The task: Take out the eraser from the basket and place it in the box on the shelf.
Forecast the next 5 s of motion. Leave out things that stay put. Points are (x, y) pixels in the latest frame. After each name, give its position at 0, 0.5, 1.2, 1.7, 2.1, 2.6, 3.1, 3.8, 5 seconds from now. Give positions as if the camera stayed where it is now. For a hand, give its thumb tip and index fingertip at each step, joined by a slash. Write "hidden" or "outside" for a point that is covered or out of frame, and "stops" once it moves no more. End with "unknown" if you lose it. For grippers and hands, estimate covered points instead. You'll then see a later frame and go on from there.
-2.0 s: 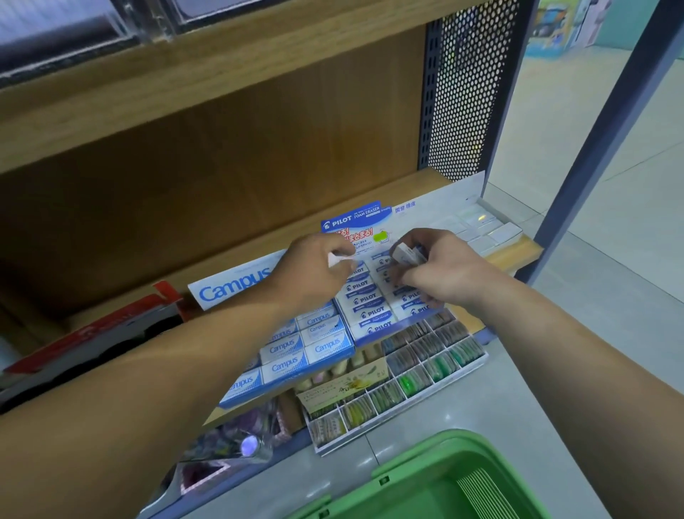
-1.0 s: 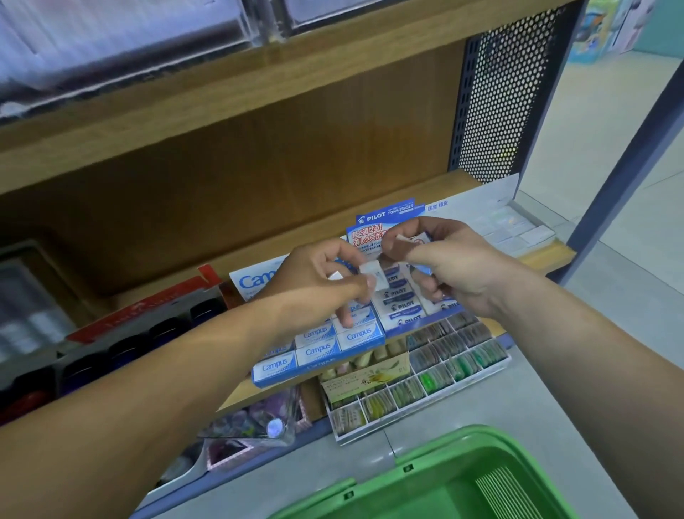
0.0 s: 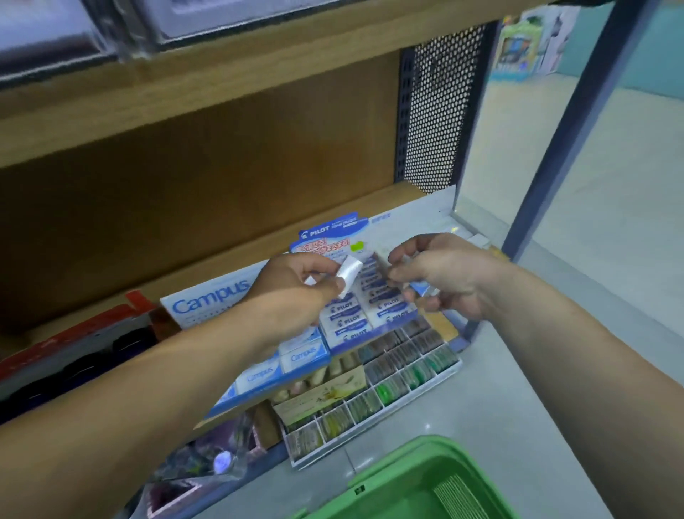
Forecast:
white eraser: (348, 274) (384, 269) (425, 264) (410, 248) (443, 231) (449, 229) (470, 229) hidden hidden
white eraser: (310, 280) hidden hidden hidden hidden hidden hidden (430, 233) (402, 243)
blue and white Campus eraser: (423, 288) hidden hidden hidden hidden hidden hidden (480, 250) (447, 267)
blue and white Pilot eraser: hidden hidden hidden (464, 267) (479, 263) (493, 260) (494, 264) (489, 248) (470, 285)
left hand: (345, 275)/(345, 273) (407, 246)/(408, 247) (428, 267)/(411, 264) (405, 237)/(393, 234) (438, 223)/(431, 213) (446, 223)/(435, 218) (469, 228)/(450, 230) (425, 254)/(434, 217) (386, 241)/(389, 236)
right hand: (390, 277)/(393, 265) (463, 272)/(464, 248) (435, 268)/(434, 246) (430, 269)/(450, 236) (448, 257)/(466, 228) (466, 256)/(484, 226) (468, 258)/(485, 229) (467, 273)/(460, 231) (443, 266)/(440, 263)

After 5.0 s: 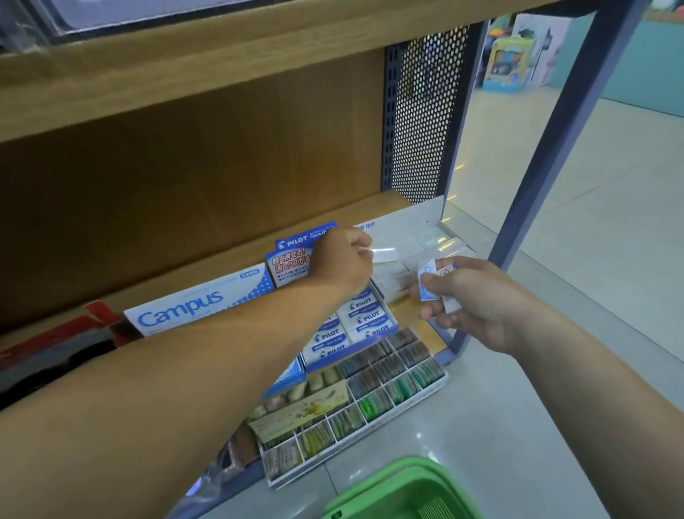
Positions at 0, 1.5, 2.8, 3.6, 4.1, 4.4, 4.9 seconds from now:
blue and white Campus eraser: (427, 280) (187, 353) hidden hidden hidden hidden hidden
blue and white Pilot eraser: (450, 300) (291, 301) (235, 316) (264, 315) (305, 281) (318, 282) hidden
left hand: (366, 252)/(370, 246) (182, 347)/(170, 347) (235, 337)/(244, 339) (254, 307)/(253, 309) (292, 282)/(295, 281) (303, 286)/(305, 289) (357, 320)/(361, 323)
right hand: (423, 280)/(421, 276) (279, 312)/(293, 305) (243, 296)/(245, 300) (345, 282)/(328, 268) (364, 316)/(357, 324) (372, 310)/(357, 303) (383, 341)/(383, 303)

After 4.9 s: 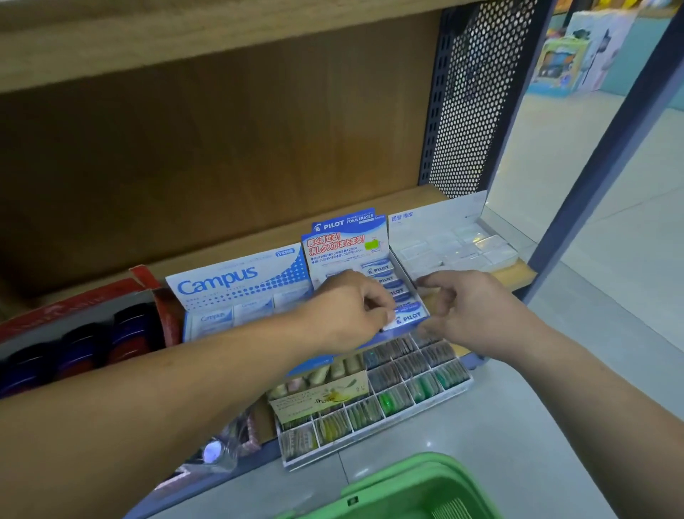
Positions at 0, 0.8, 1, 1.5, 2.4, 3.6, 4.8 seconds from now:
blue and white Campus eraser: hidden hidden hidden hidden outside outside (266, 403)
blue and white Campus eraser: hidden hidden hidden hidden outside outside (198, 386)
blue and white Pilot eraser: hidden outside outside outside outside hidden (100, 515)
left hand: (390, 309)/(392, 313) outside outside outside outside outside (218, 407)/(248, 393)
right hand: (414, 333)/(417, 295) outside outside outside outside outside (271, 397)/(289, 391)

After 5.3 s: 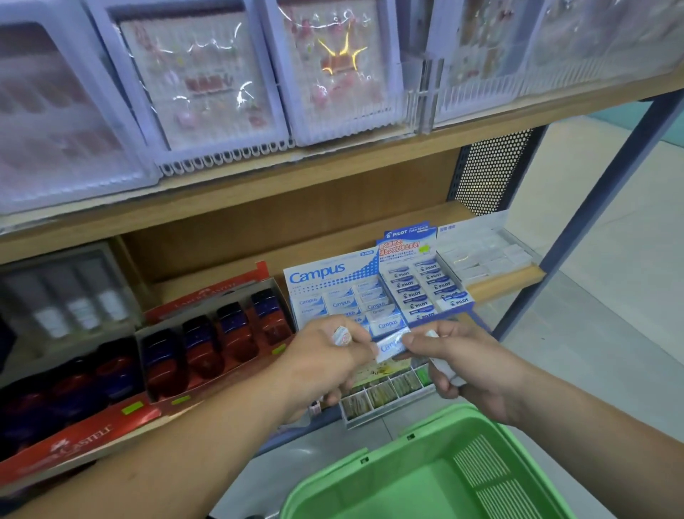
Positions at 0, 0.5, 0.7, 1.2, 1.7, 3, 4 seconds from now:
blue and white Campus eraser: (391, 345) (352, 301) (363, 292) (371, 284) hidden hidden hidden
blue and white Campus eraser: (341, 336) (317, 291) (339, 282) (348, 276) hidden hidden hidden
blue and white Pilot eraser: (316, 406) (324, 361) (326, 346) (332, 314) (350, 286) (374, 283) (421, 308)
white eraser: (432, 335) (412, 300) (405, 286) (411, 284) (390, 273) hidden (468, 287)
blue and white Campus eraser: (446, 369) (429, 329) (426, 309) (432, 306) (399, 298) hidden (479, 284)
left hand: (375, 350)/(371, 345) (341, 298)/(338, 298) (355, 291)/(354, 292) (359, 292)/(362, 281) (365, 320)/(354, 257) (368, 287)/(364, 279) (414, 302)/(414, 304)
right hand: (400, 339)/(403, 342) (395, 313)/(395, 306) (401, 303)/(392, 292) (407, 303)/(399, 284) (362, 285)/(364, 285) (427, 266)/(429, 265) (451, 296)/(445, 280)

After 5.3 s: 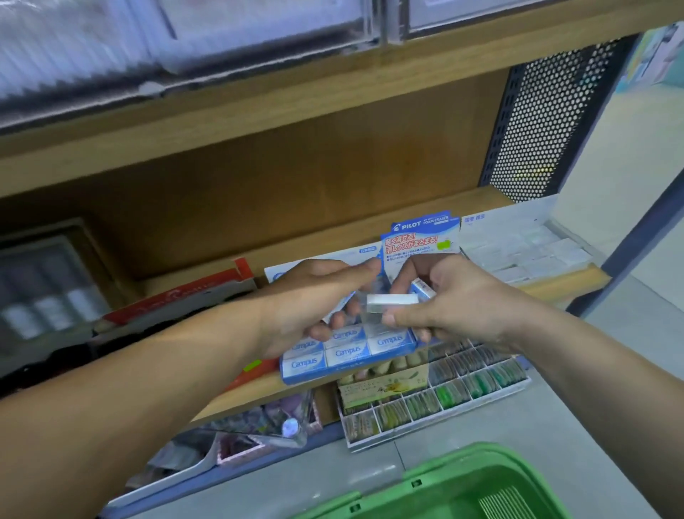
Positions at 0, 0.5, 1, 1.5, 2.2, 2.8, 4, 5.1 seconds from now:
blue and white Campus eraser: (340, 306) (347, 279) (379, 262) (482, 224) (501, 215) (489, 250) (293, 292) (307, 314)
white eraser: (391, 303) (389, 292) (427, 277) (520, 244) (535, 229) (538, 235) hidden hidden
blue and white Campus eraser: (423, 290) (428, 287) (516, 285) (599, 262) (580, 265) (560, 259) (331, 305) (365, 305)
left hand: (379, 272)/(374, 294) (379, 299)/(376, 289) (410, 278)/(402, 276) (494, 235)/(491, 236) (513, 227)/(511, 223) (492, 263)/(509, 251) (285, 285)/(293, 280) (310, 314)/(292, 329)
right hand: (382, 318)/(396, 301) (389, 319)/(391, 279) (500, 294)/(482, 274) (582, 268)/(584, 249) (566, 266)/(568, 244) (540, 273)/(549, 246) (338, 300)/(337, 284) (391, 312)/(344, 294)

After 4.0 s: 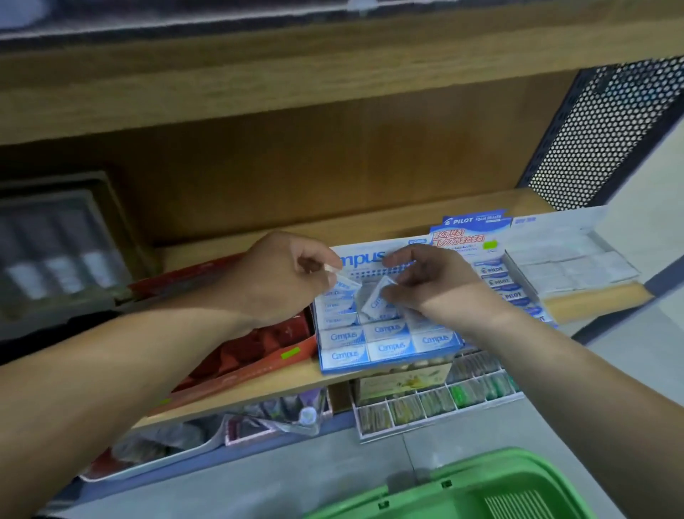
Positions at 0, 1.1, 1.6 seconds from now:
blue and white Campus eraser: (343, 280) (351, 304) hidden
blue and white Campus eraser: (377, 297) (410, 300) hidden
left hand: (335, 271)/(344, 267) (353, 305)/(335, 319) (401, 346)/(400, 305)
right hand: (385, 292)/(385, 275) (438, 310)/(388, 286) (438, 312)/(385, 277)

